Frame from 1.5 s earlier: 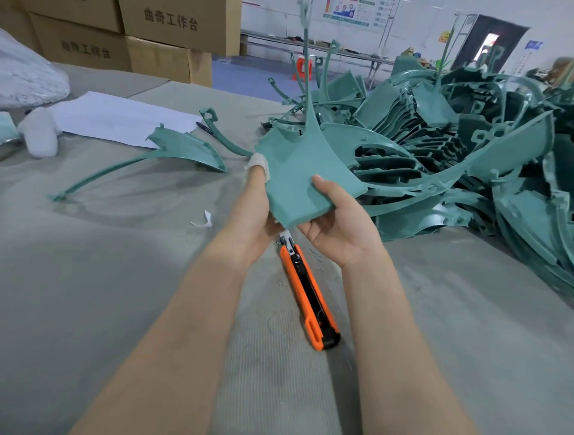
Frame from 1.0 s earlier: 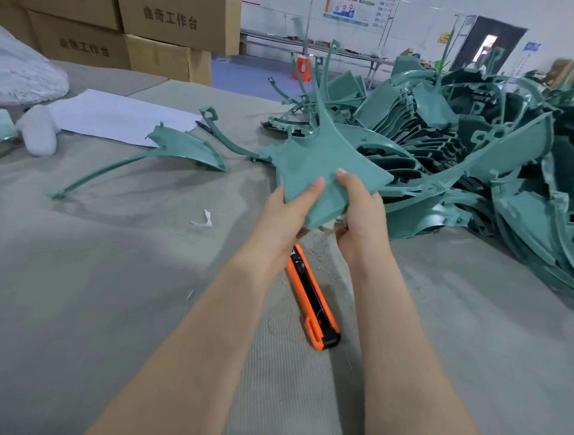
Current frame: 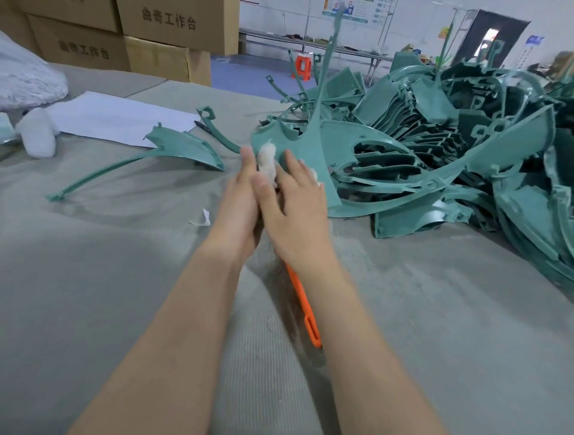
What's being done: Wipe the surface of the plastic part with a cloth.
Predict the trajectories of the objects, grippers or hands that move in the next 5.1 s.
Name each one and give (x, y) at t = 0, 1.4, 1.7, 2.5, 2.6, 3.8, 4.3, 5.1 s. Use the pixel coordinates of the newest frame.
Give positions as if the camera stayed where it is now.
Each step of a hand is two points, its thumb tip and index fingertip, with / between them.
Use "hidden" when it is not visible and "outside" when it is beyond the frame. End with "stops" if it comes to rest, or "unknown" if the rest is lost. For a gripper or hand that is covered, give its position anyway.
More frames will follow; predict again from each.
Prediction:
green plastic part with long curved arm: (300, 152) (298, 189) (312, 213) (340, 194) (348, 194) (284, 163) (260, 166) (258, 167)
off-white cloth: (268, 161) (323, 145) (335, 159) (377, 166) (384, 163) (311, 137) (282, 131) (302, 148)
left hand: (251, 144)/(288, 157) (276, 165)/(292, 181) (315, 179)/(308, 207) (372, 201)/(368, 185) (379, 215)/(372, 189) (297, 140)/(319, 156) (239, 128)/(293, 133) (203, 140)/(252, 134)
right hand: (256, 175)/(263, 160) (326, 150)/(327, 140) (339, 164)/(335, 170) (377, 167)/(368, 177) (386, 162)/(377, 175) (306, 158)/(316, 138) (277, 147)/(289, 121) (314, 160)/(304, 142)

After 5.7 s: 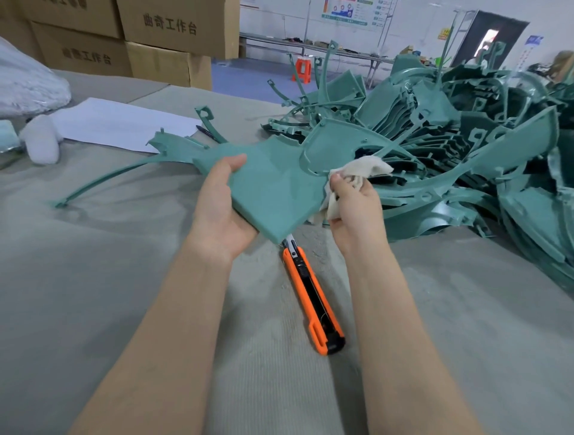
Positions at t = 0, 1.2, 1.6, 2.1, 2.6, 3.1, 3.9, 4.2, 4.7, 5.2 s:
green plastic part with long curved arm: (272, 187) (266, 184) (267, 187) (255, 181) (260, 187) (261, 177) (265, 179) (253, 146) (286, 161) (308, 183)
off-white cloth: (357, 177) (421, 189) (411, 186) (419, 181) (426, 175) (412, 167) (405, 199) (315, 165) (364, 174) (388, 168)
left hand: (252, 158)/(270, 155) (253, 184)/(252, 176) (255, 186)/(254, 179) (241, 178)/(237, 172) (248, 182)/(245, 176) (248, 173)/(248, 162) (248, 174)/(249, 167) (254, 155)/(262, 145) (300, 174)/(306, 166) (263, 155)/(295, 163)
right hand: (330, 176)/(332, 169) (423, 171)/(417, 164) (411, 170)/(408, 172) (457, 171)/(431, 168) (462, 156)/(448, 150) (417, 161)/(444, 144) (446, 189)/(421, 185) (302, 161)/(283, 171) (331, 166)/(330, 163) (360, 160)/(354, 171)

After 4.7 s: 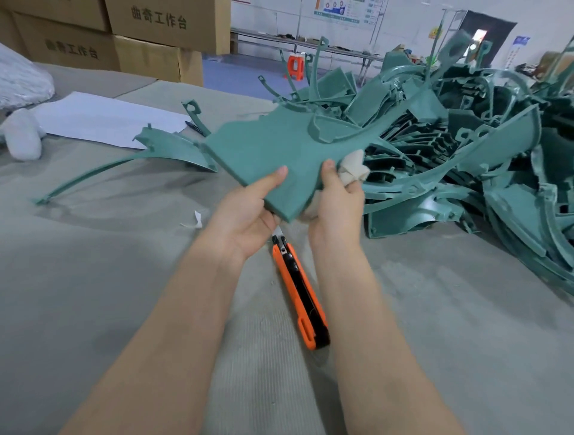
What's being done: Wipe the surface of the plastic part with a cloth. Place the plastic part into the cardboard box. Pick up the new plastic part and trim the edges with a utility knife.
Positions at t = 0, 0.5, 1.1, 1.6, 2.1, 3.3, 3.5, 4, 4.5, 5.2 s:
green plastic part with long curved arm: (274, 157) (296, 179) (269, 155) (258, 142) (187, 109) hidden hidden hidden hidden hidden
off-white cloth: (351, 170) (376, 164) (322, 163) (316, 155) (317, 178) hidden hidden (229, 244) stops
green plastic part with long curved arm: (321, 211) (321, 211) (321, 211) (321, 211) (321, 211) (321, 211) (321, 211) (321, 211) (321, 211) (304, 185)
left hand: (288, 171)/(295, 162) (250, 151)/(282, 159) (253, 160)/(256, 147) (239, 146)/(246, 131) (178, 129)/(174, 111) unknown
right hand: (319, 163)/(319, 160) (348, 156)/(342, 167) (328, 151)/(300, 157) (312, 138)/(298, 171) (328, 167)/(329, 166) unknown

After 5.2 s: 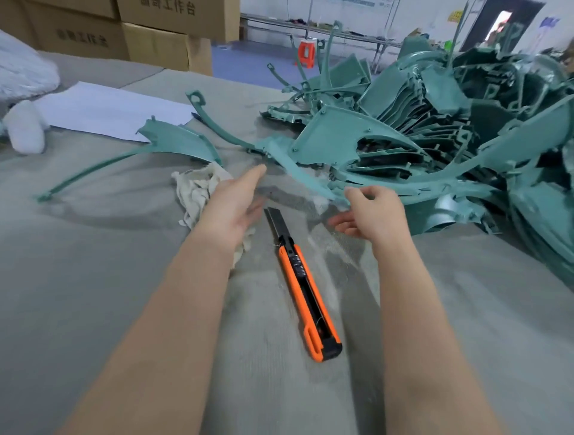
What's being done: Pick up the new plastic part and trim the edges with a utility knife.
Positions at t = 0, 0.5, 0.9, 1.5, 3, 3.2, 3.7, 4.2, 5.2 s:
green plastic part with long curved arm: (312, 181) (267, 156) (235, 152) (240, 149) (265, 183) (265, 183) (260, 176) (252, 161) (268, 167)
orange and black utility knife: (306, 291) (306, 291) (308, 293) (373, 203) (422, 154) (417, 155) (399, 159) (306, 180) (388, 157)
left hand: (264, 166)/(262, 178) (251, 163)/(258, 155) (245, 152)/(243, 149) (232, 138)/(243, 143) (224, 180)/(239, 179) (223, 181)/(238, 180) (219, 175)/(233, 173) (211, 169)/(232, 163) (227, 168)/(244, 168)
right hand: (349, 190)/(345, 194) (345, 155)/(370, 106) (269, 265)/(309, 267) (367, 162)/(372, 171) (407, 141)/(400, 158) (403, 140)/(396, 161) (384, 144)/(380, 161) (291, 175)/(293, 176) (375, 144)/(376, 169)

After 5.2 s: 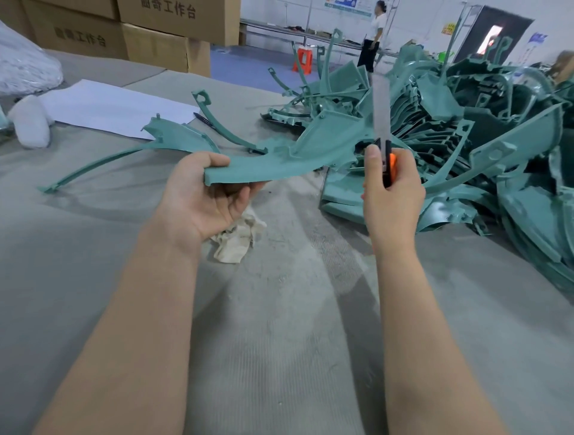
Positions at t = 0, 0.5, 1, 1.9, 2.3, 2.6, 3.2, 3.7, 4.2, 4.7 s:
green plastic part with long curved arm: (271, 166) (270, 159) (251, 146) (275, 154) (262, 149) (259, 151) (268, 151) (274, 143) (283, 149) (272, 146)
orange and black utility knife: (386, 157) (346, 166) (263, 189) (315, 175) (268, 194) (299, 175) (308, 179) (279, 184) (352, 174) (332, 178)
left hand: (233, 165)/(249, 165) (233, 165)/(254, 165) (221, 156)/(238, 148) (266, 165)/(279, 156) (242, 163)/(262, 155) (245, 165)/(258, 160) (248, 165)/(261, 162) (240, 162)/(248, 162) (253, 163)/(262, 158) (244, 163)/(251, 162)
right hand: (374, 144)/(374, 168) (328, 158)/(330, 182) (243, 188)/(255, 190) (297, 163)/(314, 191) (248, 193)/(270, 208) (274, 167)/(288, 191) (291, 170)/(304, 194) (254, 180)/(266, 195) (336, 158)/(345, 188) (315, 165)/(323, 188)

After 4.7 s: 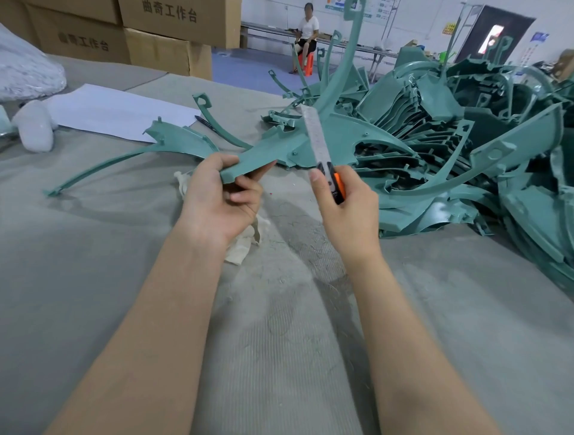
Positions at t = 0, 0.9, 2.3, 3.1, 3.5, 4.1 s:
green plastic part with long curved arm: (272, 148) (270, 164) (266, 180) (265, 177) (261, 177) (253, 156)
orange and black utility knife: (332, 179) (402, 168) (411, 168) (399, 171) (392, 173) (309, 185)
left hand: (245, 165)/(251, 163) (230, 166)/(236, 166) (228, 177)/(230, 179) (229, 176)/(233, 177) (228, 176)/(234, 176) (221, 164)/(229, 163)
right hand: (315, 166)/(323, 189) (387, 146)/(384, 169) (399, 151)/(395, 176) (389, 145)/(386, 185) (378, 153)/(373, 184) (290, 177)/(295, 196)

